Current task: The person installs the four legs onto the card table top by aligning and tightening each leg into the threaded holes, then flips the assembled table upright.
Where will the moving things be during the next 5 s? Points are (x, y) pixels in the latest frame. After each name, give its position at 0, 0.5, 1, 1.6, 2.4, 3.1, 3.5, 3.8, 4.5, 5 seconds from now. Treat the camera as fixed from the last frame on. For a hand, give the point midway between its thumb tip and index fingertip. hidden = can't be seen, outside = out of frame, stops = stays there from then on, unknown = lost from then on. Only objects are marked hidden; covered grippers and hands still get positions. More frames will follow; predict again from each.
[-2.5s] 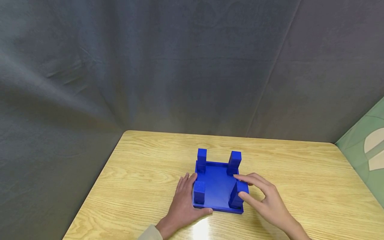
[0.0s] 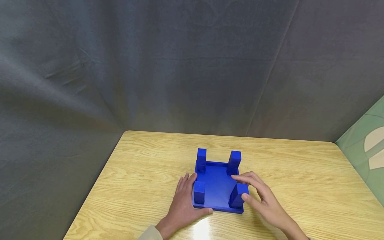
right hand: (242, 185) (244, 188) (242, 191) (246, 186) (245, 189) (243, 187) (243, 189) (244, 193) (243, 188) (243, 192)

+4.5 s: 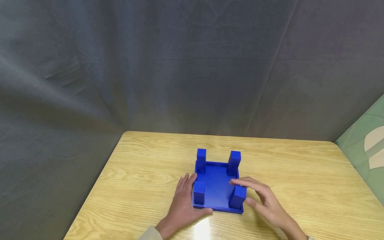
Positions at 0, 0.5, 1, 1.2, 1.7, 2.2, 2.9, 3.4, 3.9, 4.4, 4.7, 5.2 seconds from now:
blue table leg: (238, 197) (238, 196) (238, 197) (238, 197) (238, 196) (238, 196) (237, 197) (237, 197) (237, 196) (240, 184) (243, 175) (244, 165)
blue square table top with legs: (217, 187) (217, 187) (217, 187) (217, 187) (217, 187) (217, 187) (217, 187) (217, 187) (217, 186) (219, 182) (223, 177) (222, 177)
right hand: (243, 188) (243, 192) (243, 194) (243, 195) (243, 194) (243, 193) (246, 196) (244, 196) (244, 195) (250, 186) (255, 181) (256, 178)

